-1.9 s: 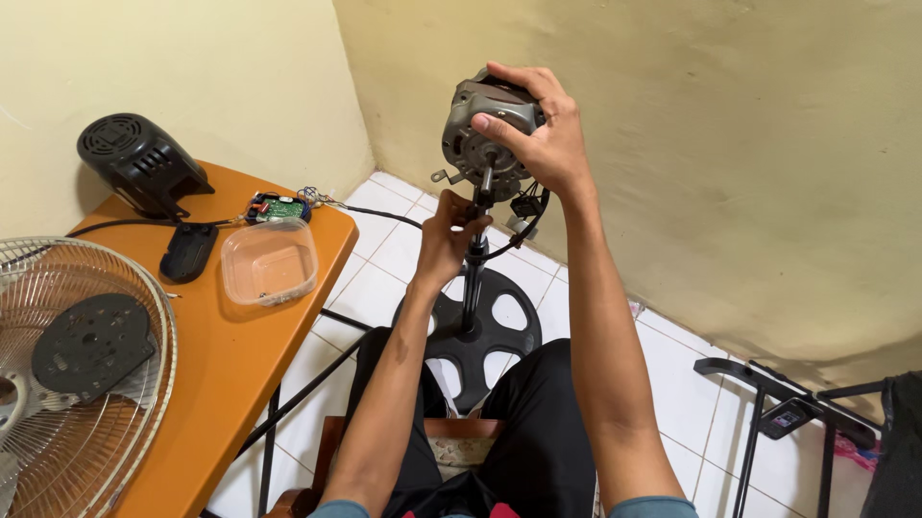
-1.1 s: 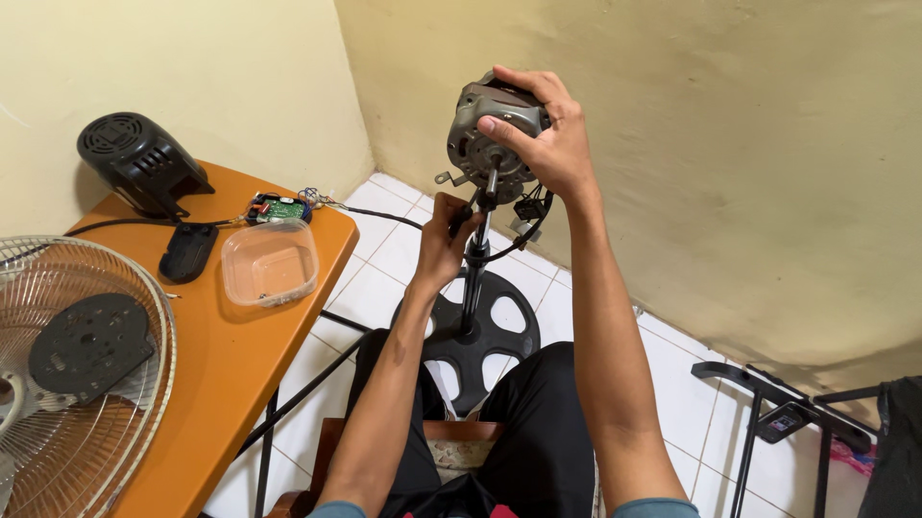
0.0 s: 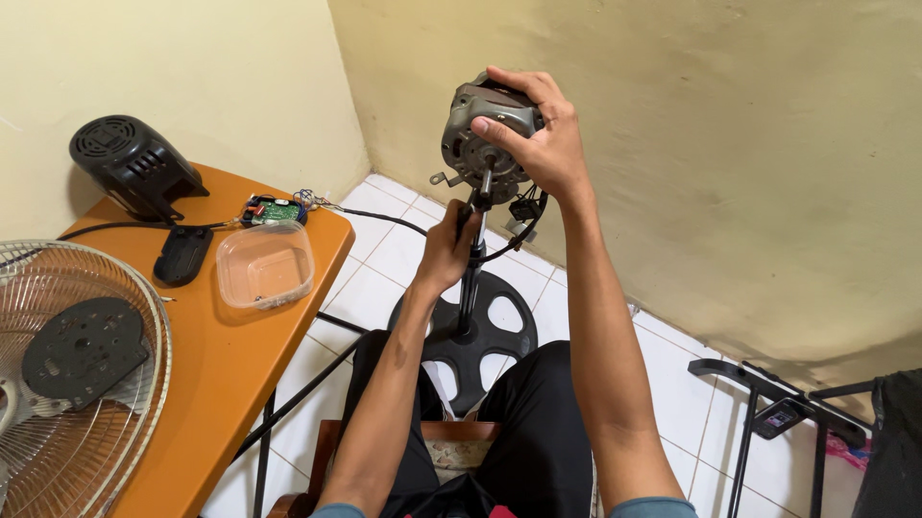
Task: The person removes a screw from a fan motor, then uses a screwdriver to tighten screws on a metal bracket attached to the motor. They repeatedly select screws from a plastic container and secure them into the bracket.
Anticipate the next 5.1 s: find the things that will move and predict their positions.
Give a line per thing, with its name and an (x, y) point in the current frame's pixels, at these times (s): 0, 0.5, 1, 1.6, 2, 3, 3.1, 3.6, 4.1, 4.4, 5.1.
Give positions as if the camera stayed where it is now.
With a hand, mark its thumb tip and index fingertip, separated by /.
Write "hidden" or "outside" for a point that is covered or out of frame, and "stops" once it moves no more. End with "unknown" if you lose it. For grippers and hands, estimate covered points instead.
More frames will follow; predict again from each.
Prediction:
left hand: (476, 217)/(472, 226) (489, 225)/(471, 225) (486, 233)/(485, 216) (483, 229)/(462, 218) (477, 234)/(470, 227) (485, 231)/(474, 225) (487, 228)/(468, 224) (477, 234)/(474, 214) (491, 232)/(468, 224) (483, 232)/(481, 217) (473, 230)/(465, 223)

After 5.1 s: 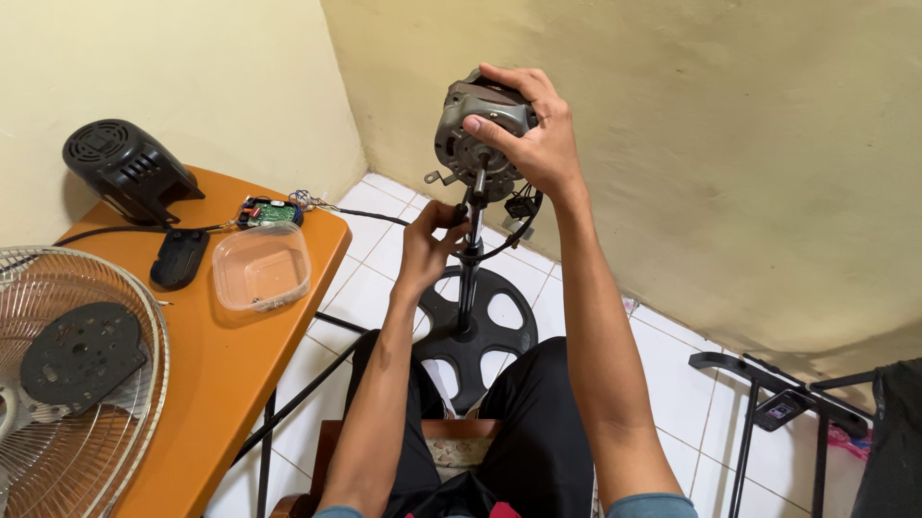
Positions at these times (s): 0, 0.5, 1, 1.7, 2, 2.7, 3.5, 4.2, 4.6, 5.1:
black-handled screwdriver: (461, 213) (461, 211) (465, 212) (467, 216) (466, 214) (465, 212) (468, 213) (467, 211) (477, 228) (495, 226)
left hand: (467, 227)/(459, 220) (470, 226)/(466, 211) (474, 229)/(458, 218) (471, 225)/(479, 219) (469, 223)/(479, 217) (467, 223)/(468, 210) (468, 224)/(478, 216) (470, 222)/(472, 208) (483, 242)/(480, 229) (461, 211)/(455, 194)
right hand: (467, 125)/(484, 70) (474, 134)/(511, 52) (481, 141)/(514, 78) (480, 141)/(515, 76) (481, 141)/(511, 78) (477, 142)/(505, 78) (482, 145)/(508, 79) (479, 146)/(507, 76) (540, 163)/(571, 150) (484, 242)/(487, 227)

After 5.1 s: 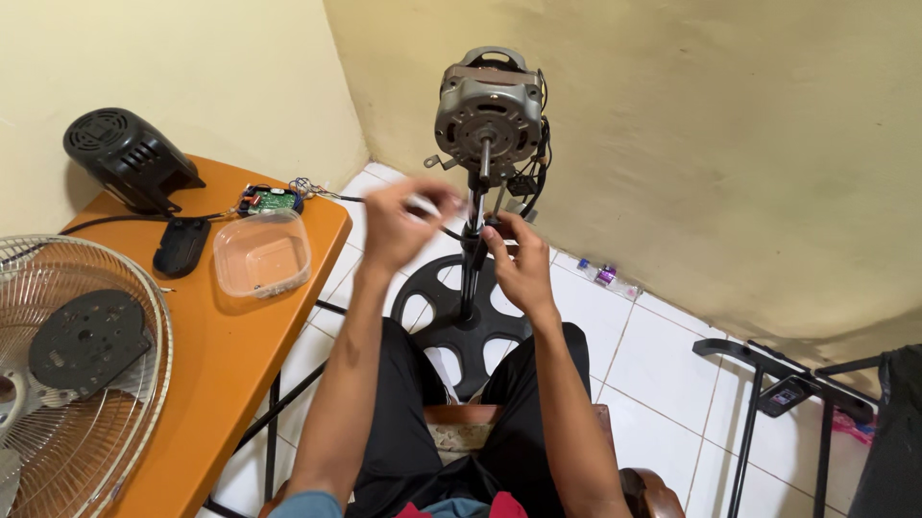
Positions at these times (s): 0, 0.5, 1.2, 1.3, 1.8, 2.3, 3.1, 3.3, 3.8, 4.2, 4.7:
left hand: (458, 199)/(453, 181) (470, 112)/(464, 62) (470, 110)/(459, 59) (469, 110)/(459, 60) (469, 111)/(457, 60) (468, 111)/(455, 61) stops
right hand: (484, 231)/(486, 215) (479, 221)/(486, 203) (482, 216)/(487, 196) (483, 215)/(488, 197) (481, 217)/(486, 199) (481, 217)/(486, 200) (474, 214)/(484, 203) (480, 214)/(489, 199) stops

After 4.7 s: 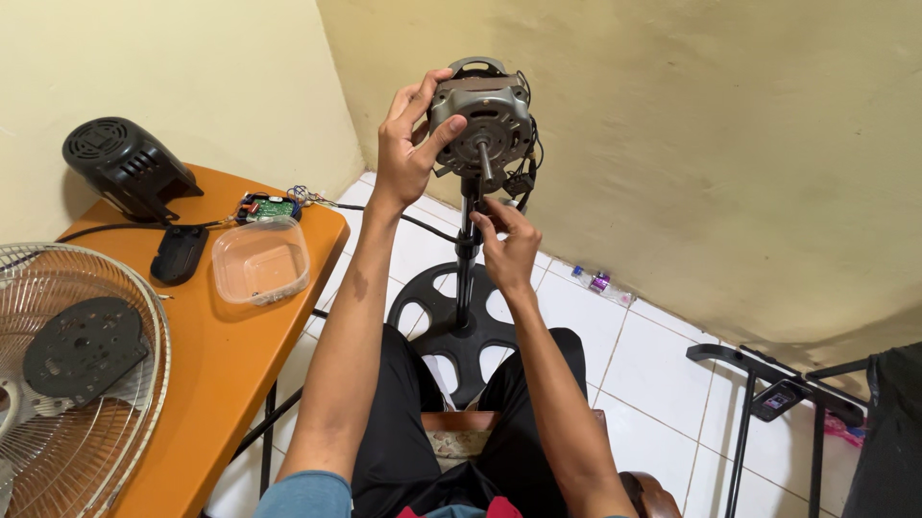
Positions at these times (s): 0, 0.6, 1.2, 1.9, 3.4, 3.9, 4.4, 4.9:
black-handled screwdriver: (481, 206) (483, 205) (485, 204) (512, 223) (552, 245) (563, 233) (513, 238) (428, 241)
left hand: (463, 119)/(449, 72) (463, 122)/(448, 73) (462, 126)/(444, 76) (447, 154)/(424, 106) (539, 226)/(544, 222) (516, 233)/(522, 240) (481, 225)/(480, 244) (362, 244)/(367, 266)
right hand: (476, 213)/(484, 197) (479, 209)/(479, 205) (485, 210)/(476, 209) (515, 227)/(508, 225) (552, 259)/(554, 252) (574, 233)/(581, 224) (499, 243)/(501, 231) (401, 251)/(405, 244)

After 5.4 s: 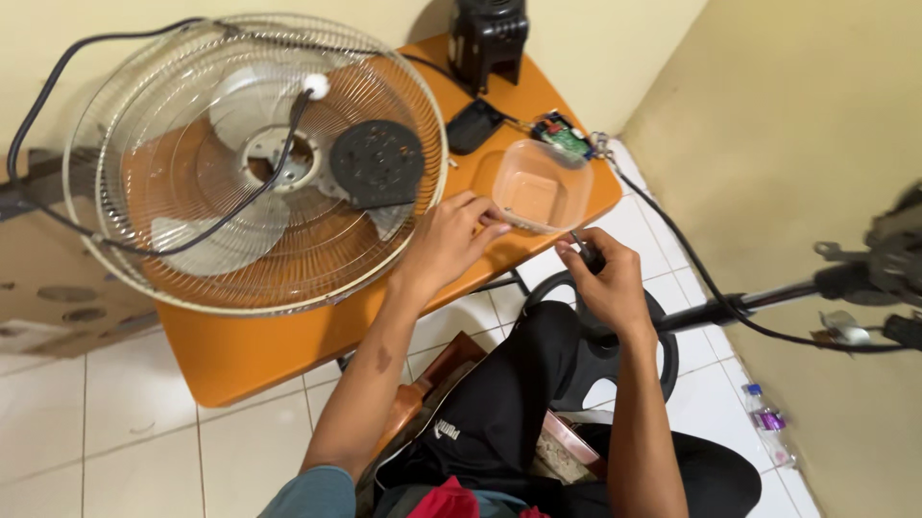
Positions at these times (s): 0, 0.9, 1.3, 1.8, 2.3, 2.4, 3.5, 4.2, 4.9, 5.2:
black-handled screwdriver: (588, 253) (616, 215) (627, 225) (652, 252) (656, 263) (644, 262) (628, 247) (542, 209) (547, 205) (559, 195)
clear plastic container of screws: (542, 187) (577, 178) (590, 172) (607, 192) (598, 198) (593, 201) (583, 189) (564, 197) stops
left hand: (506, 230)/(492, 218) (534, 199)/(528, 161) (540, 190)/(537, 165) (552, 215)/(552, 181) (546, 228)/(543, 186) (544, 225)/(543, 184) (526, 212)/(524, 184) (515, 217)/(512, 196) stops
right hand: (563, 248)/(565, 245) (602, 207)/(622, 205) (611, 212)/(629, 196) (634, 231)/(650, 219) (641, 237)/(652, 232) (635, 240)/(648, 235) (620, 231)/(646, 215) (549, 228)/(547, 223) (545, 222)/(555, 219) (551, 216)/(562, 213)

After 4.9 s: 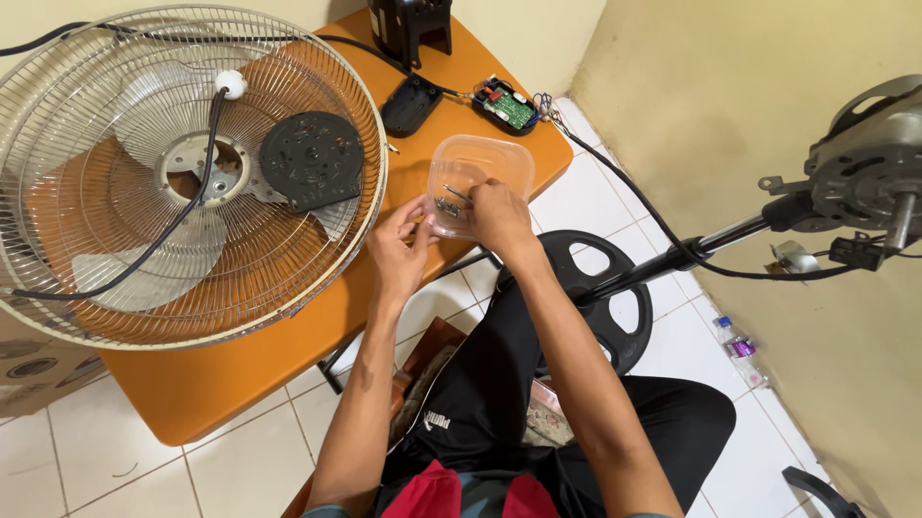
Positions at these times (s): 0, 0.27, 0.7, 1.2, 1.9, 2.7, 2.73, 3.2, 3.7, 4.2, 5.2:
black-handled screwdriver: (462, 196) (470, 183) (490, 179) (486, 189) (465, 184) (499, 183) (497, 183) (474, 176) (486, 177) (495, 180) (532, 207)
right hand: (466, 213)/(474, 207) (469, 206)/(478, 201) (483, 193)/(487, 191) (480, 204)/(481, 194) (461, 210)/(472, 197) (485, 197)/(490, 194) (485, 198)/(489, 195) (471, 195)/(469, 188) (478, 198)/(480, 195) (483, 196)/(488, 197) (503, 208)/(501, 209)

